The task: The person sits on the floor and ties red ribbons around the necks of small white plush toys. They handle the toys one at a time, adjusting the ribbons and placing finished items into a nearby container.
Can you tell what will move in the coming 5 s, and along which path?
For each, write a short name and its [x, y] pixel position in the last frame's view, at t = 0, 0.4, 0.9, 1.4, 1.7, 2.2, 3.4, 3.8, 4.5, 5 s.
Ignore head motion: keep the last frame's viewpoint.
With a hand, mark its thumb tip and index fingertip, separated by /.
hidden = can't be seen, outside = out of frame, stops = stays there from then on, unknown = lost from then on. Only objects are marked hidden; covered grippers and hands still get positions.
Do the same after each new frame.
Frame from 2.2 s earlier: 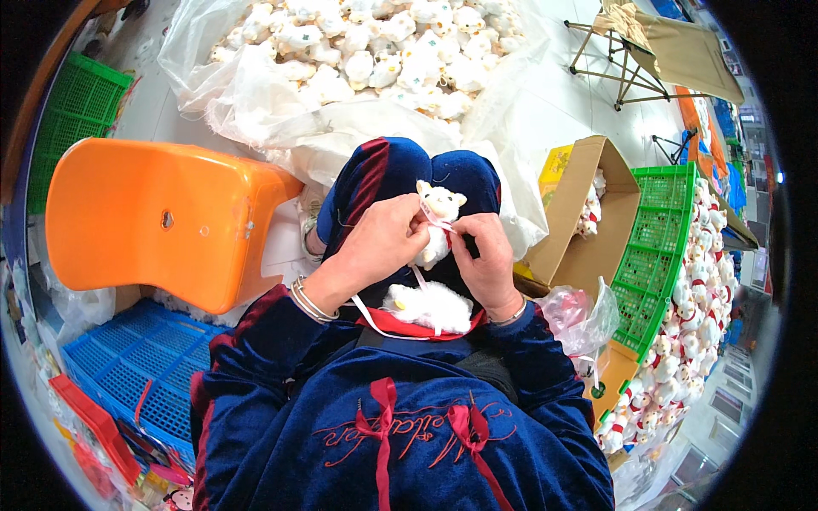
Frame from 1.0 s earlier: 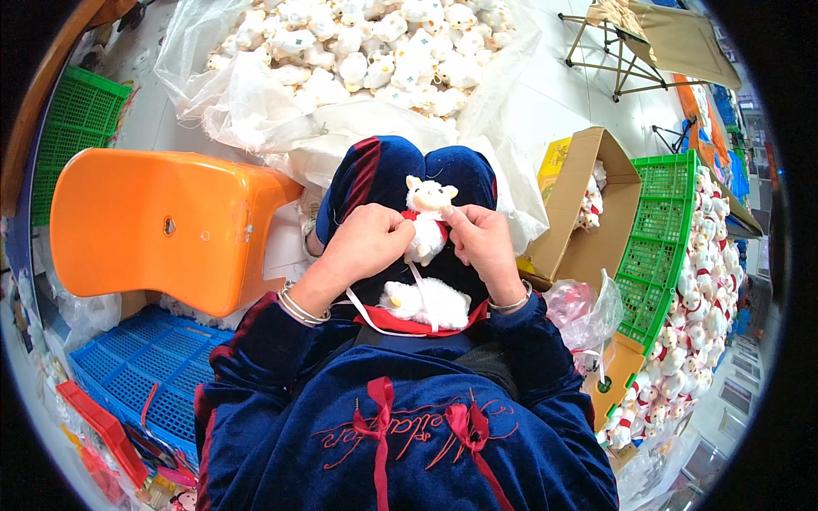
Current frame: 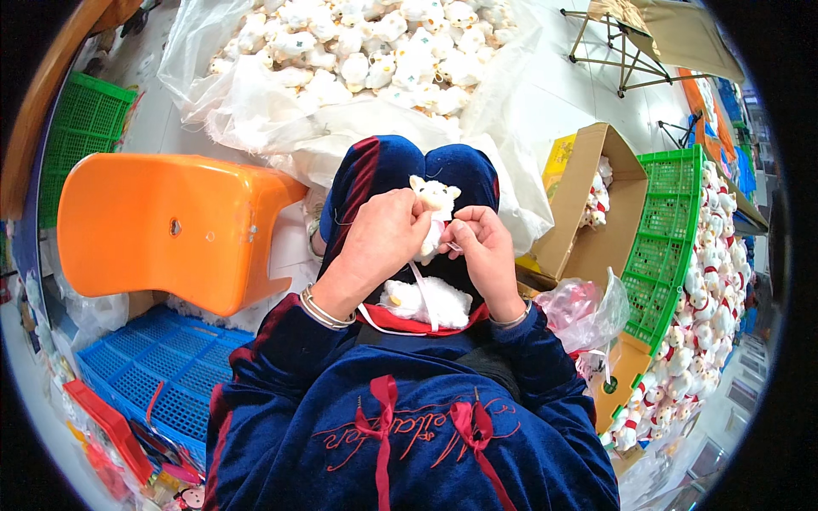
left hand: [424, 214]/[414, 214] [424, 216]/[415, 215] [419, 214]/[412, 216] [423, 231]/[412, 225] [422, 226]/[414, 223] [416, 224]/[406, 220] [409, 210]/[413, 219] [422, 219]/[416, 227] [414, 218]/[415, 227] [414, 218]/[415, 225]
right hand: [455, 222]/[452, 219] [449, 217]/[445, 226] [449, 218]/[451, 223] [443, 223]/[453, 228] [442, 221]/[449, 227] [434, 234]/[440, 229] [441, 212]/[444, 222] [441, 217]/[439, 230] [455, 211]/[441, 229] [441, 220]/[440, 232]

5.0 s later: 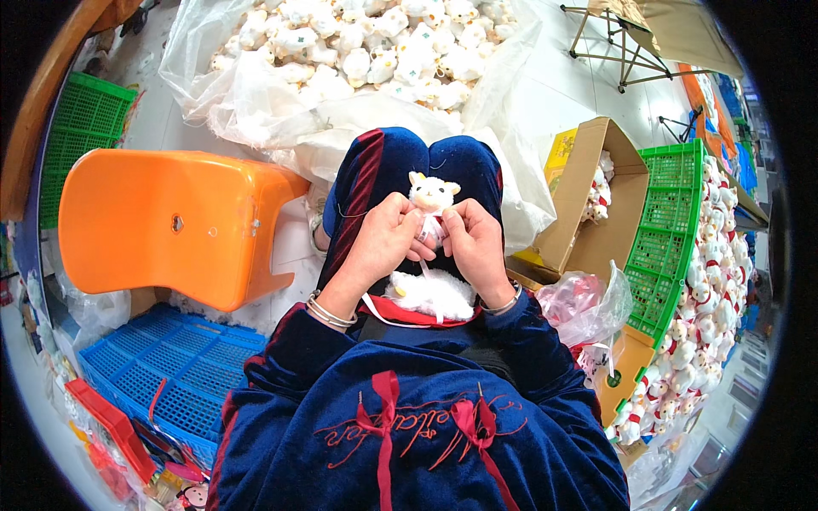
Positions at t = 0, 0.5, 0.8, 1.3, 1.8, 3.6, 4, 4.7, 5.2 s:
red ribbon with white ties: [431, 221] [429, 215] [427, 212] [429, 210] [428, 209] [434, 210] [433, 212] [429, 217] [445, 211]
left hand: [418, 210]/[419, 217] [400, 202]/[412, 216] [412, 212]/[410, 218] [415, 219]/[409, 229] [417, 219]/[409, 228] [423, 207]/[413, 209] [431, 212]/[412, 211] [429, 235]/[414, 199] [439, 238]/[433, 211]
right hand: [444, 212]/[443, 224] [448, 208]/[445, 223] [442, 208]/[443, 220] [446, 215]/[441, 211] [445, 211]/[442, 209] [446, 208]/[445, 218] [444, 212]/[444, 220] [427, 249]/[446, 209] [448, 250]/[466, 211]

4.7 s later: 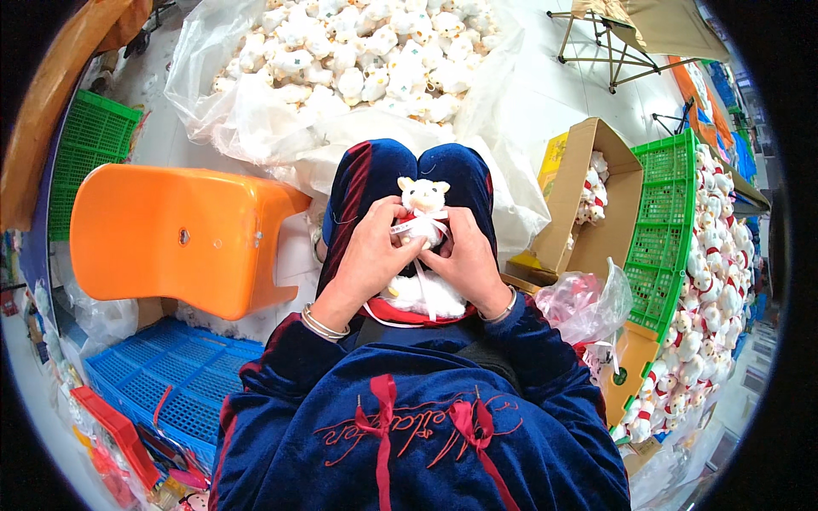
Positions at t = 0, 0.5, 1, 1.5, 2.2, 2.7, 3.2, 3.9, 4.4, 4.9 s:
small white plush toy: [421, 215] [432, 212] [586, 182] hidden hidden hidden hidden hidden hidden hidden
red ribbon with white ties: [421, 222] [434, 215] [587, 185] hidden hidden hidden hidden hidden hidden hidden
small white plush toy: [424, 295] [424, 295] [424, 295] [424, 295] [424, 295] [424, 295] [424, 295] [424, 295] [417, 275] [462, 232]
red ribbon with white ties: hidden hidden [465, 310] [456, 315] [465, 257] [457, 241] [447, 237] [430, 224] [390, 190] [410, 187]
left hand: [421, 239]/[405, 206] [429, 240]/[423, 216] [401, 219]/[404, 228] [390, 235]/[389, 233] [397, 226]/[411, 225] [430, 234]/[454, 215] [412, 225]/[406, 217] [405, 215]/[416, 207] [362, 172]/[360, 180] [390, 187]/[385, 187]
right hand: [420, 253]/[437, 214] [438, 252]/[453, 213] [560, 210]/[598, 197] [471, 300]/[478, 286] [473, 243]/[462, 241] [452, 207]/[439, 214] [448, 214]/[437, 218] [437, 223]/[424, 226] [422, 301]/[416, 261] [450, 228]/[454, 197]

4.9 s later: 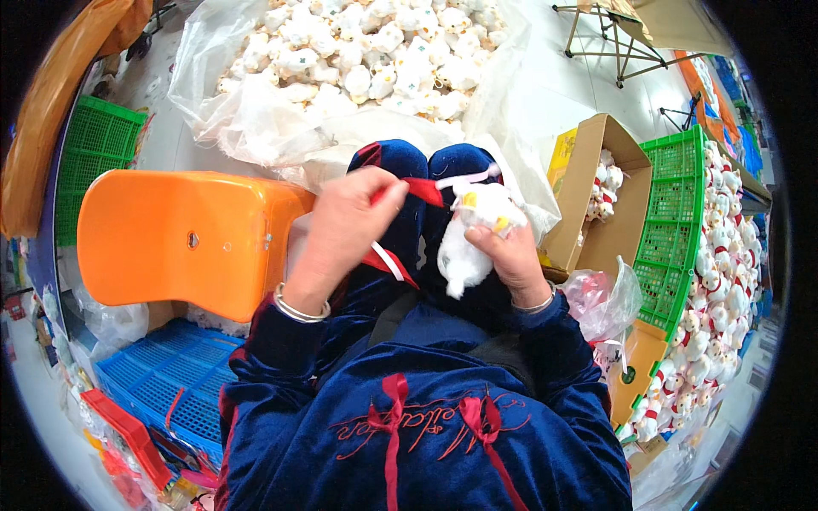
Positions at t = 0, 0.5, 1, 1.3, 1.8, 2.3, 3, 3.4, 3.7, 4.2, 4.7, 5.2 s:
small white plush toy: [474, 235] [465, 206] [435, 212] [423, 228] [434, 229] [436, 228] [428, 224] [427, 223] [429, 223] [434, 222] [436, 223] [445, 223]
red ribbon with white ties: [421, 189] [443, 177] [461, 185] [460, 204] [460, 215] [461, 213] [448, 214] [439, 216] [433, 215] [434, 215] [440, 210] [442, 216]
left hand: [401, 190]/[395, 189] [441, 210]/[443, 197] [450, 234]/[440, 198] [423, 234]/[427, 206] [437, 242]/[440, 222] [442, 233]/[421, 228] [425, 227]/[410, 227] [416, 225]/[406, 224] [427, 223]/[416, 221] [432, 220]/[425, 215] [441, 211]/[440, 214] [441, 225]/[448, 220]
right hand: [462, 231]/[466, 199] [460, 227]/[468, 185] [456, 229]/[459, 203] [490, 193]/[462, 200] [464, 210]/[457, 209] [463, 214]/[463, 212] [446, 219]/[453, 218] [438, 222]/[443, 219] [441, 216]/[447, 213] [437, 219]/[440, 214] [448, 223]/[448, 216] [451, 222]/[452, 218]

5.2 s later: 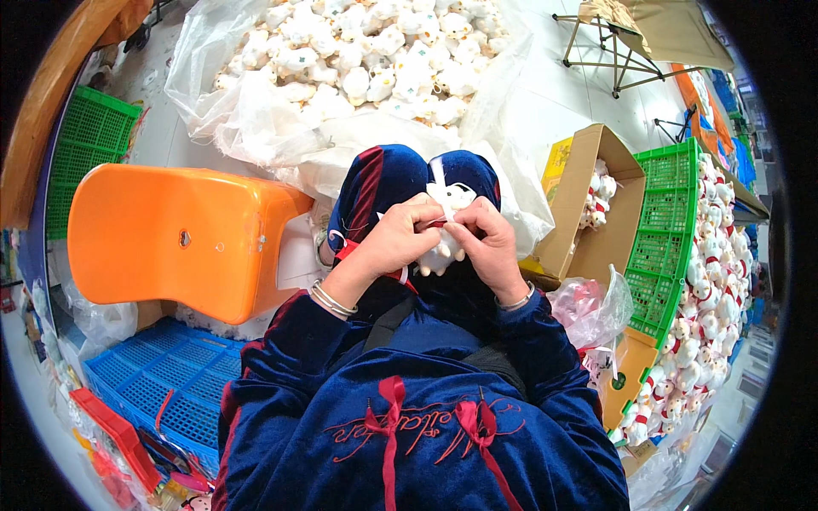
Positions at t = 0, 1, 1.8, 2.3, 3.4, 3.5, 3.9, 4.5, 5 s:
small white plush toy: [444, 230] [444, 228] [441, 229] [437, 231] [452, 246] stops
red ribbon with white ties: [440, 222] [444, 217] [439, 217] [449, 222] [459, 232] [458, 229] [457, 223] [453, 224] [461, 229]
left hand: [438, 232]/[446, 227] [448, 224]/[447, 215] [445, 223]/[442, 220] [435, 224]/[437, 217] [441, 233]/[444, 226] [442, 233]/[446, 226] [449, 231]/[451, 226] [452, 226]/[452, 224] [457, 234]/[457, 229]
right hand: [449, 229]/[450, 224] [456, 218]/[461, 216] [456, 217]/[460, 209] [455, 234]/[473, 218] [468, 215]/[464, 217] [464, 212]/[455, 213] [465, 214]/[460, 215] [457, 233]/[468, 229] [461, 228]/[460, 225]

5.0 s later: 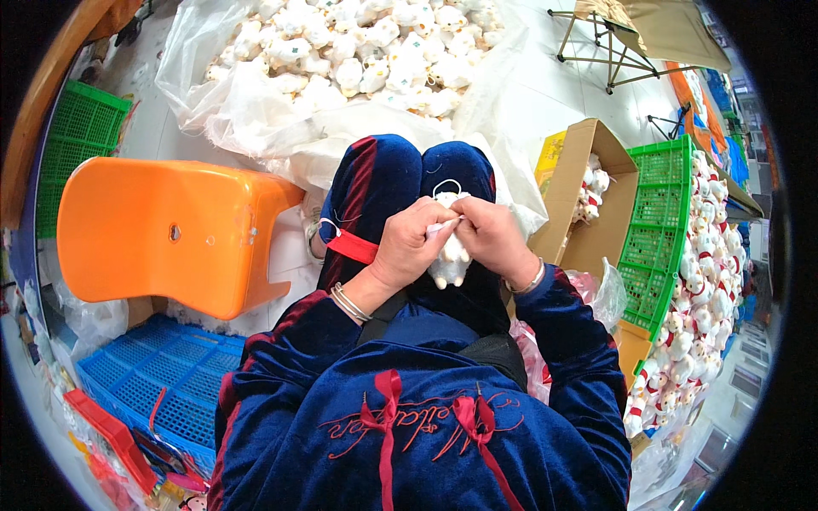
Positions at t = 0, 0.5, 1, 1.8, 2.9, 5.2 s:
red ribbon with white ties: [456, 220] [465, 223] [466, 224] [449, 228] [455, 230] [474, 231]
right hand: [456, 219]/[455, 216] [473, 214]/[478, 212] [477, 218]/[481, 218] [455, 233]/[459, 223] [460, 229]/[463, 225] [487, 237]/[490, 237]

